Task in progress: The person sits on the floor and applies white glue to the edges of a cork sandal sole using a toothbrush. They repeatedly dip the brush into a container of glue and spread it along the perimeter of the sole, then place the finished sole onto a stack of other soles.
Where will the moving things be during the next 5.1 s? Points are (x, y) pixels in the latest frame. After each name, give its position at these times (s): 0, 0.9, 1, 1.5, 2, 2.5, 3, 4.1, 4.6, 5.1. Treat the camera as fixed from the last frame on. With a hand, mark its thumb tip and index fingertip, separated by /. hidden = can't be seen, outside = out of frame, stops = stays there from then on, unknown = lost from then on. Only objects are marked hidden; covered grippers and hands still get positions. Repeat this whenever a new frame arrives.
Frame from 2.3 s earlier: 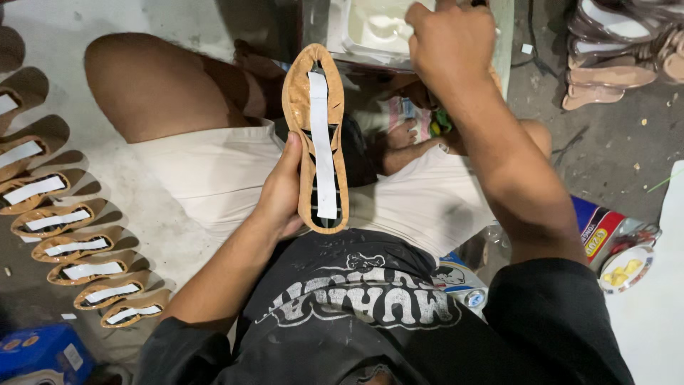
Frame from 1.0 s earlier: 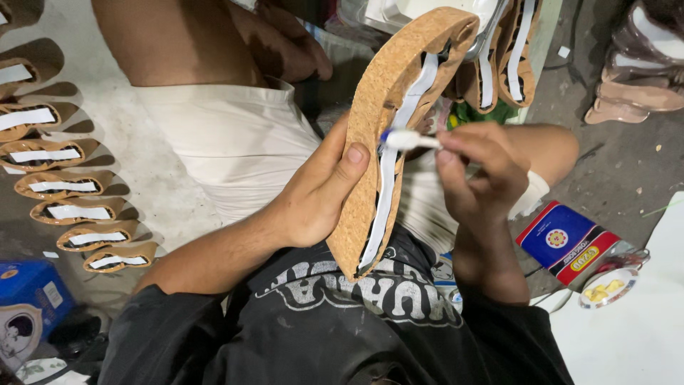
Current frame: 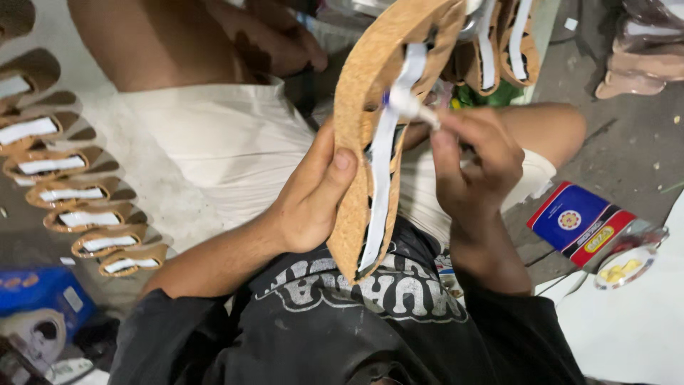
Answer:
cork wedge sandal sole: (385, 134) (337, 84) (335, 85) (360, 93) (363, 101) (362, 109) (356, 116) (292, 74) (331, 125) (349, 147)
white and blue toothbrush: (425, 113) (463, 10) outside (414, 158) (406, 175) (404, 188) (405, 195) hidden (467, 122) (411, 138)
left hand: (346, 156)/(365, 107) (307, 103)/(336, 81) (304, 104)/(329, 76) (333, 119)/(340, 70) (338, 121)/(339, 67) (336, 118)/(344, 74) (332, 120)/(353, 81) (295, 172)/(273, 69) (249, 134)/(285, 56) (312, 185)/(313, 102)
right hand: (439, 130)/(445, 118) (469, 1)/outside (485, 12)/outside (423, 169)/(421, 152) (417, 173)/(421, 167) (416, 181)/(421, 174) (418, 186)/(418, 180) (466, 6)/outside (475, 130)/(477, 112) (419, 154)/(426, 135)

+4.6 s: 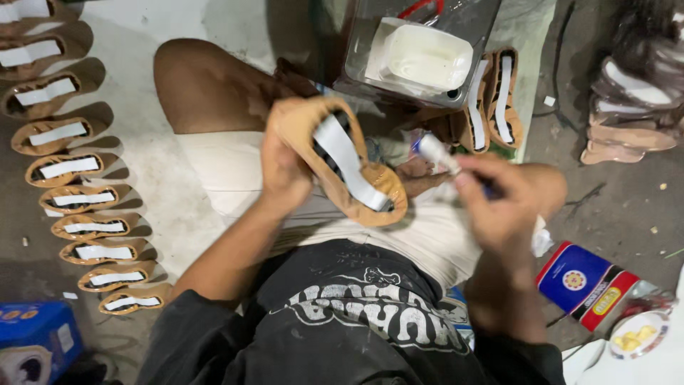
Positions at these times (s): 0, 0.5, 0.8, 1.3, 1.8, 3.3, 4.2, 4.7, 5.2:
cork wedge sandal sole: (344, 160) (358, 178) (359, 183) (366, 194) (363, 196) (347, 161) (379, 174) (377, 161) (377, 165)
white and blue toothbrush: (454, 166) (408, 174) (410, 180) (411, 170) (406, 172) (470, 119) (414, 171) (401, 206) (398, 210)
left hand: (281, 161)/(311, 107) (327, 204)/(330, 143) (324, 205)/(332, 142) (324, 194)/(343, 140) (313, 183)/(347, 140) (319, 139)/(333, 110) (347, 164)/(344, 114) (349, 161)/(334, 112) (347, 162)/(333, 114)
right hand: (461, 173)/(462, 158) (415, 187)/(420, 172) (420, 183)/(426, 171) (424, 172)/(430, 159) (425, 168)/(430, 158) (485, 132)/(486, 125) (428, 174)/(434, 168) (409, 202)/(413, 198) (415, 200)/(418, 193)

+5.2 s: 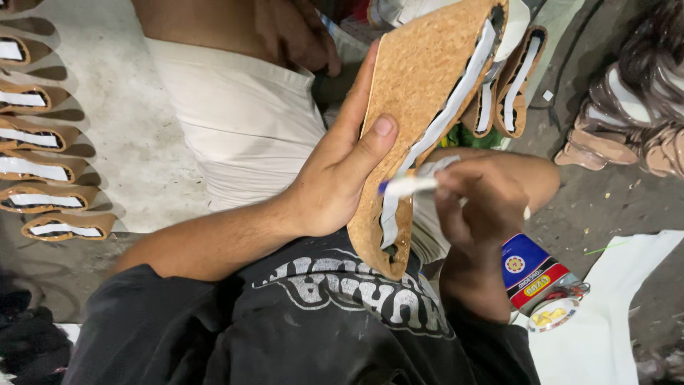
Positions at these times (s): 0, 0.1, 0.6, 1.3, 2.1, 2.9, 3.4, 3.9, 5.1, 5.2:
cork wedge sandal sole: (422, 130) (421, 140) (372, 92) (393, 83) (437, 100) (425, 112) (389, 101) (352, 41) (444, 84) (446, 86)
white and blue toothbrush: (422, 185) (454, 149) (520, 58) (489, 118) (424, 150) (411, 197) (407, 181) hidden (411, 175) (407, 163)
left hand: (390, 121)/(374, 51) (391, 126)/(383, 58) (339, 57)/(377, 65) (337, 79)/(364, 44) (374, 110)/(391, 63) (365, 104)/(389, 62) (336, 76)/(387, 63) (278, 37)/(356, 49) (353, 84)/(393, 52) (357, 86)/(396, 54)
right hand: (444, 176)/(451, 170) (469, 151)/(477, 147) (524, 98)/(527, 85) (505, 131)/(505, 119) (437, 159)/(444, 149) (422, 188)/(425, 181) (432, 175)/(438, 168) (525, 28)/(525, 10) (424, 179)/(428, 168) (423, 175)/(428, 165)

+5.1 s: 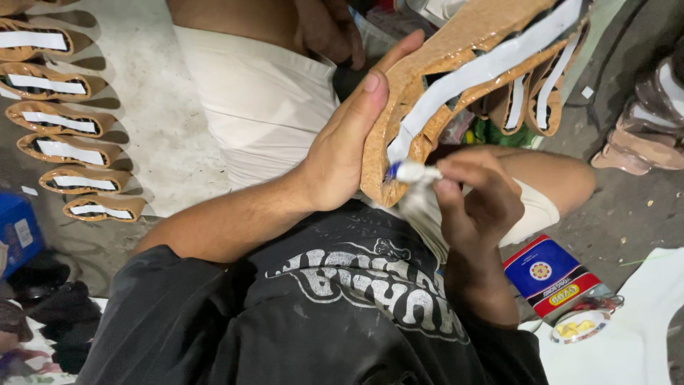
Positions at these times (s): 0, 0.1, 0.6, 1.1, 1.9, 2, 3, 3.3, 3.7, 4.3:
cork wedge sandal sole: (465, 80) (467, 82) (458, 81) (443, 83) (481, 93) (495, 122) (480, 21) (489, 113) (508, 175) (510, 158)
white and blue toothbrush: (425, 172) (423, 160) (418, 186) (438, 196) (633, 193) (625, 186) (642, 211) outside outside outside
left hand: (373, 77)/(415, 47) (376, 79)/(418, 49) (367, 71)/(413, 49) (353, 64)/(407, 46) (349, 62)/(423, 96) (362, 73)/(429, 119) (416, 157)/(377, 31) (317, 86)/outside (335, 142)/(336, 49) (352, 121)/(340, 14)
right hand: (439, 176)/(444, 165) (438, 173)/(444, 163) (434, 184)/(437, 175) (453, 186)/(457, 172) (552, 182)/(585, 168) (574, 177)/(610, 161) (505, 164)/(578, 133) (532, 196)/(609, 170) (544, 226)/(618, 204) (540, 251)/(612, 228)

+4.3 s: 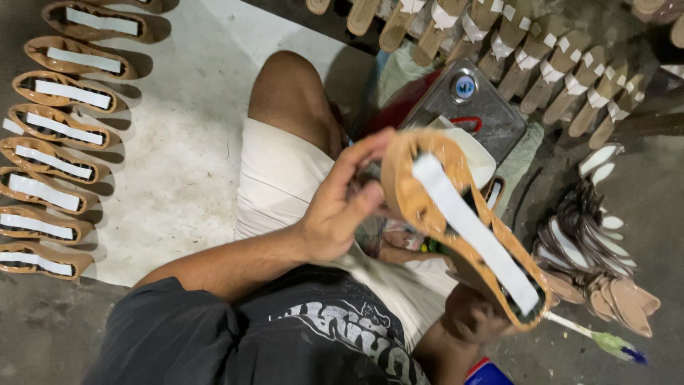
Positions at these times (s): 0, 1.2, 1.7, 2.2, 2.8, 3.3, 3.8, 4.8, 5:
cork wedge sandal sole: (465, 227) (167, 35) hidden hidden hidden hidden hidden hidden hidden
white and blue toothbrush: (586, 332) (427, 181) (405, 173) (466, 207) (504, 247) (542, 287) (472, 175) (437, 209) (426, 217)
cork wedge sandal sole: (493, 195) hidden hidden hidden (471, 212) (463, 209) (355, 203) (402, 234) (404, 236)
left hand: (375, 189)/(380, 132) (207, 44)/(193, 37) unknown
right hand: (482, 289)/(520, 285) (371, 164)/(404, 169) (360, 169)/(388, 171) (433, 179)/(445, 192) (473, 230)/(491, 245) (501, 260)/(519, 270) (475, 185)/(482, 180) (435, 220)/(444, 214) (436, 224)/(447, 220)

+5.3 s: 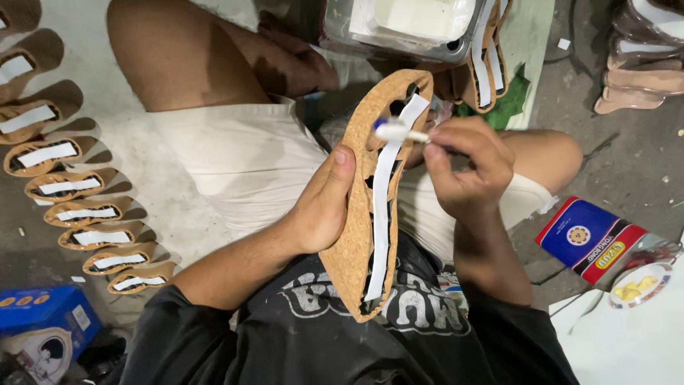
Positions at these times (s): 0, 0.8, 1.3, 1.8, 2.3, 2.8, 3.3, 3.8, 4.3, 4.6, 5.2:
white and blue toothbrush: (415, 136) (420, 131) (426, 177) (414, 166) (403, 156) (403, 153) (400, 213) (392, 208) (439, 141) (467, 101) (400, 178)
cork wedge sandal sole: (376, 195) (372, 193) (340, 132) (338, 121) (368, 130) (369, 133) (360, 135) (335, 117) (331, 83) (338, 88) (362, 103)
left hand: (340, 152)/(390, 145) (332, 154)/(388, 152) (290, 101)/(358, 110) (309, 120)/(338, 104) (342, 144)/(350, 97) (345, 150)/(347, 95) (340, 145)/(337, 94) (305, 109)/(326, 90) (297, 110)/(323, 83) (303, 111)/(323, 78) (334, 125)/(338, 78)
right hand: (432, 145)/(438, 136) (438, 140)/(441, 131) (441, 174)/(443, 163) (464, 16)/(464, 8) (414, 160)/(418, 145) (416, 158)/(421, 148) (413, 196)/(417, 192) (412, 199)/(417, 190) unknown

